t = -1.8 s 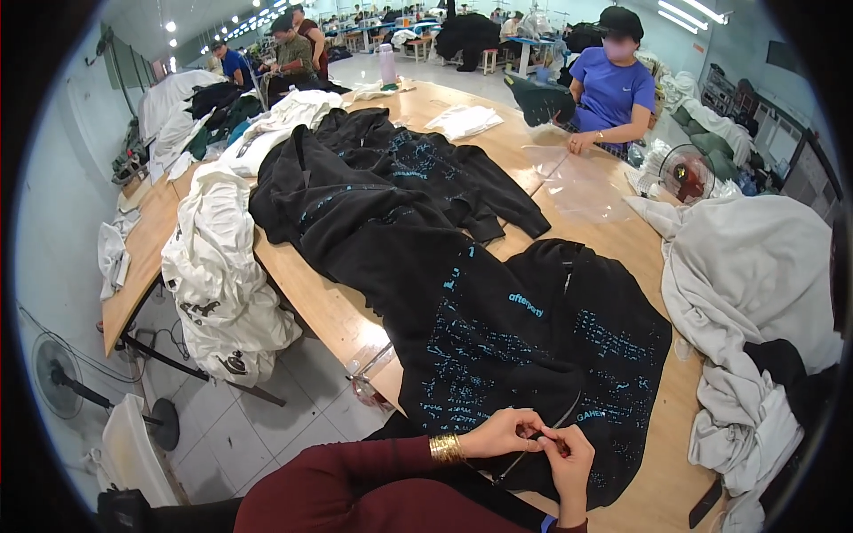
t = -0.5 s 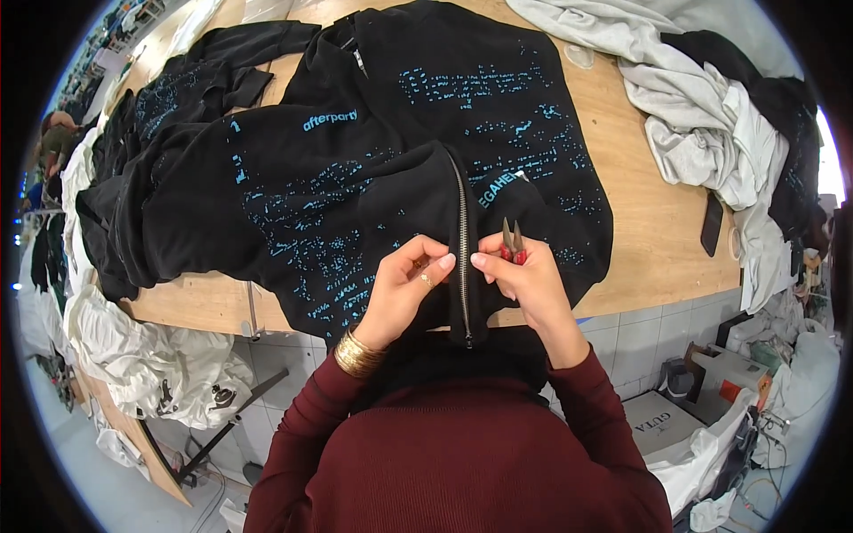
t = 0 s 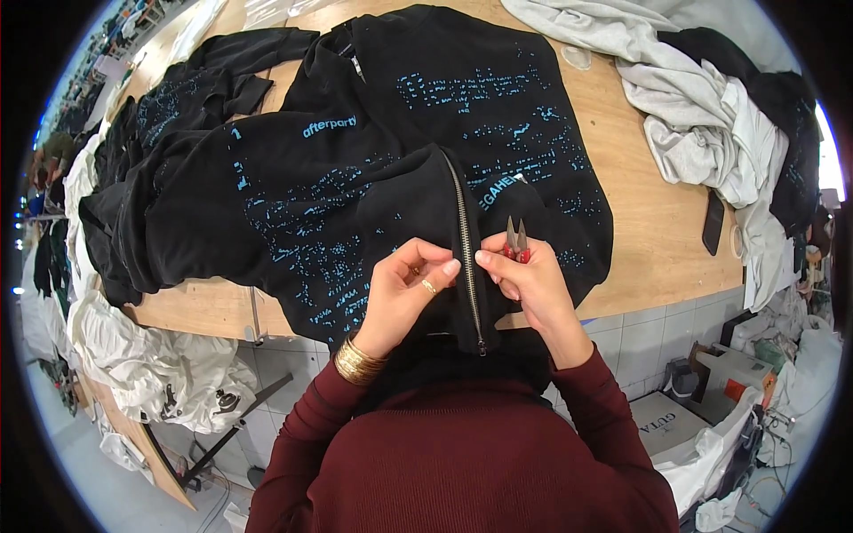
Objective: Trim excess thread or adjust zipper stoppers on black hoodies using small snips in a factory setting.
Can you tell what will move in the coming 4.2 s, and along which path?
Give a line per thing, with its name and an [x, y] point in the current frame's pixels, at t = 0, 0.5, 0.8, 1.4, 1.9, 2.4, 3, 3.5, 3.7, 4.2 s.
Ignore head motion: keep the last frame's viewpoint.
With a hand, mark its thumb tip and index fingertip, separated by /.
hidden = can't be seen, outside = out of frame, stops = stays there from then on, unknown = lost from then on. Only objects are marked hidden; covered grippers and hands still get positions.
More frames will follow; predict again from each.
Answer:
small red-handled thread snips: [516, 245] [517, 249] [526, 253] [505, 288] [513, 269] [518, 252] [519, 260] [518, 270] [511, 277] [496, 273]
left hand: [450, 263]/[451, 261] [453, 256]/[455, 257] [451, 256]/[455, 257] [456, 248]/[458, 249] [473, 240]/[476, 238] [473, 240]/[478, 240] [477, 249]/[478, 251] [470, 271]/[465, 262] [458, 270]/[454, 266] [459, 264]/[460, 265]
right hand: [479, 253]/[479, 253] [482, 258]/[483, 257] [491, 256]/[492, 253] [482, 274]/[490, 250] [512, 257]/[508, 252] [494, 249]/[497, 250] [502, 255]/[503, 254] [497, 269]/[505, 255] [495, 284]/[509, 263] [494, 282]/[507, 269]

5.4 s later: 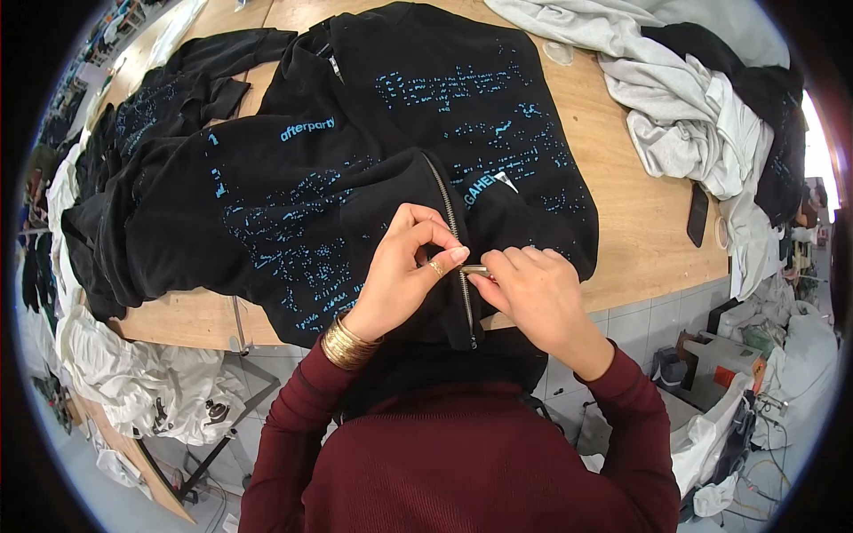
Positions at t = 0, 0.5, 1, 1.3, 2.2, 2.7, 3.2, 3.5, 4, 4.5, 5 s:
small red-handled thread snips: [481, 270] [506, 275] [500, 264] [498, 276] [492, 270] [499, 269] [517, 290] [516, 282] [518, 280] [505, 293] [507, 291]
left hand: [461, 254]/[453, 250] [346, 304]/[338, 283] [476, 302]/[446, 278] [467, 296]/[441, 285] [470, 296]/[438, 286] [467, 276]/[433, 267] [470, 284]/[437, 263] [471, 302]/[450, 266] [451, 297]/[448, 287] [454, 296]/[452, 292] [453, 299]/[453, 293]
right hand: [480, 278]/[500, 274] [479, 284]/[484, 282] [468, 269]/[471, 266] [481, 285]/[494, 263] [468, 282]/[478, 274] [471, 276]/[490, 283] [471, 291]/[478, 296] [478, 280]/[483, 274] [478, 282]/[491, 265] [497, 297]/[511, 285] [491, 297]/[509, 285]

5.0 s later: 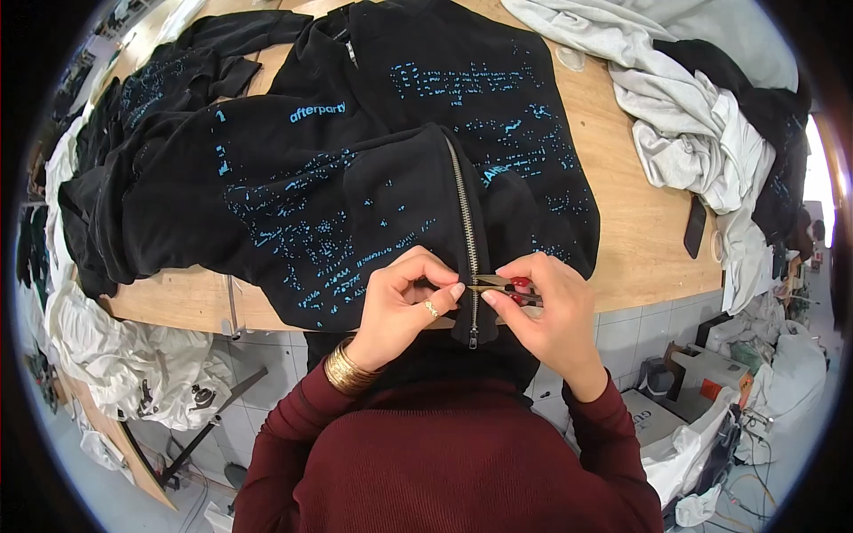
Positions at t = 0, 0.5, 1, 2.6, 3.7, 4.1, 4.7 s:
small red-handled thread snips: [510, 285] [512, 284] [510, 280] [512, 271] [515, 281] [528, 290] [516, 290]
right hand: [494, 291]/[512, 279] [496, 290]/[515, 280] [488, 287]/[507, 274] [493, 280]/[510, 265] [500, 297]/[513, 272] [477, 297]/[486, 254] [486, 278]/[499, 268]

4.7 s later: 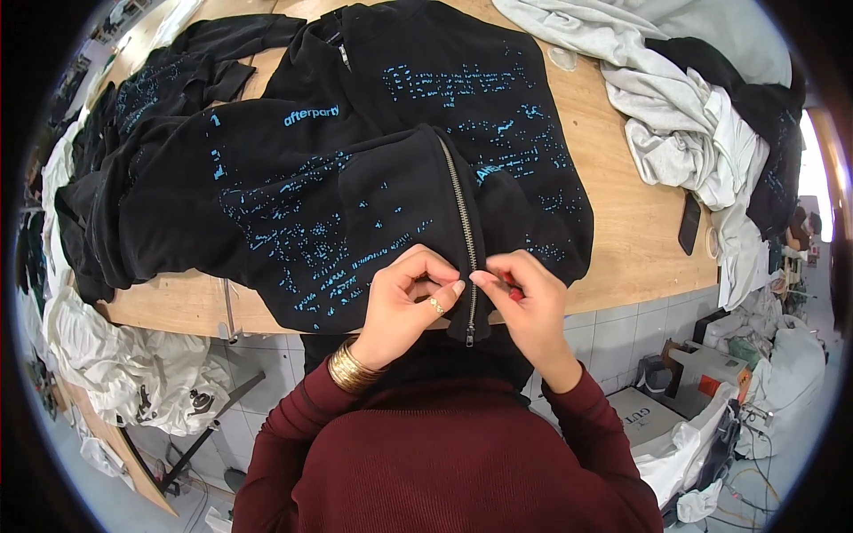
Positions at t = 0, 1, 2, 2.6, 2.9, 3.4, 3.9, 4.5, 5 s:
black zip hoodie with blue print: [380, 167] [379, 168] [386, 170] stops
small red-handled thread snips: [510, 289] [541, 280] [540, 297] [568, 326] [580, 338] [527, 291] [544, 276] [531, 310] [536, 279]
left hand: [455, 287]/[455, 282] [470, 294]/[468, 286] [515, 248]/[477, 263] [497, 244]/[468, 260] [494, 243]/[475, 260] [494, 332]/[468, 299] [478, 316]/[476, 301] [486, 314]/[456, 288] [490, 322]/[465, 289]
right hand: [480, 278]/[493, 268] [511, 280]/[512, 294] [520, 287]/[532, 296] [571, 385]/[570, 388] [549, 333]/[554, 320] [498, 296]/[500, 299] [507, 288]/[509, 291] [492, 303]/[501, 296] [496, 293]/[498, 293]

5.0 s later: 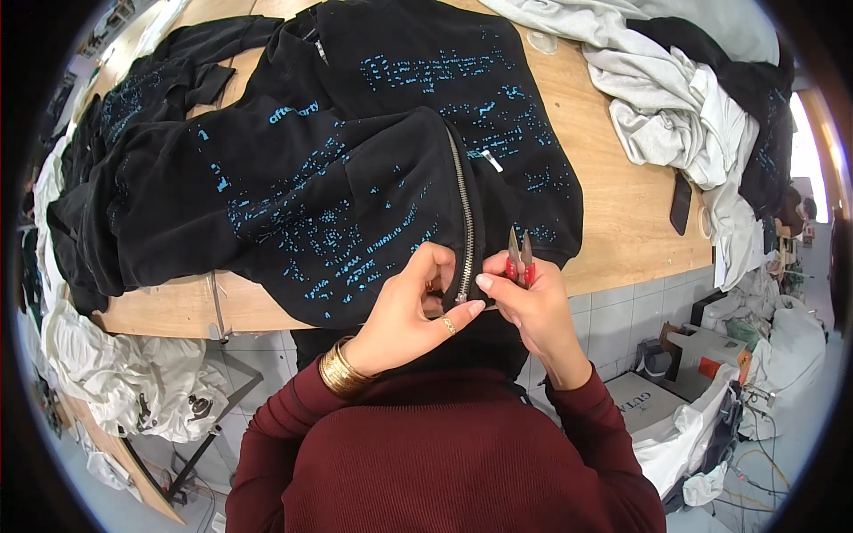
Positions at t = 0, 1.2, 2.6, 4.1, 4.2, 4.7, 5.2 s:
black zip hoodie with blue print: [369, 161] [368, 161] [354, 151] [356, 153] [353, 153] [354, 151] [373, 149]
small red-handled thread snips: [521, 261] [500, 288] [494, 268] [505, 275] [504, 276] [504, 279] [490, 283]
left hand: [476, 307]/[449, 275] [468, 298]/[445, 271] [475, 288]/[454, 260] [481, 288]/[461, 257] [481, 288]/[461, 257] [477, 290]/[454, 242] [465, 294]/[455, 275]
right hand: [480, 278]/[482, 278] [488, 289]/[500, 277] [466, 274]/[493, 272] [476, 281]/[502, 284] [475, 282]/[502, 285] [476, 283]/[502, 289] [462, 292]/[489, 289]

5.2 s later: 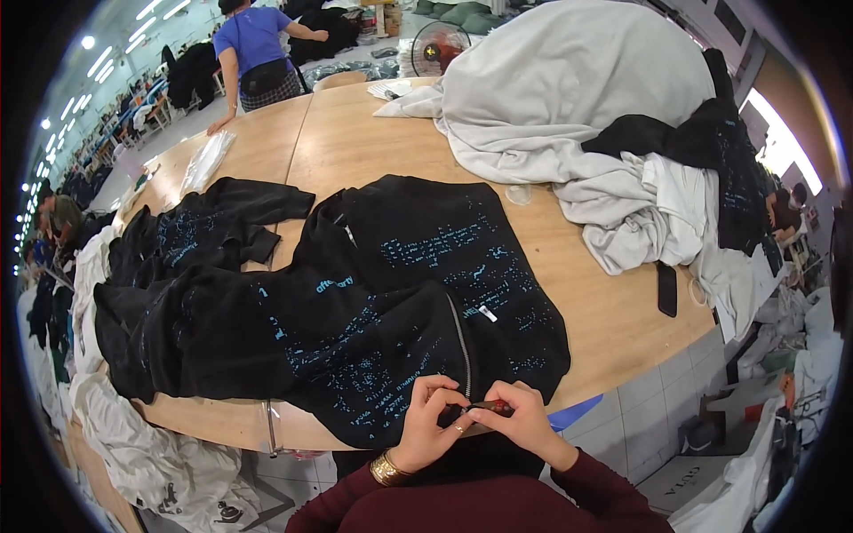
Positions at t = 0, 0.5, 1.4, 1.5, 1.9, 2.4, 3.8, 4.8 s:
left hand: [474, 416]/[463, 402] [470, 416]/[463, 409] [473, 417]/[465, 411] [473, 418]/[465, 412] [467, 418]/[461, 412] [474, 425]/[465, 416] [476, 427]/[472, 418] [478, 425]/[475, 421]

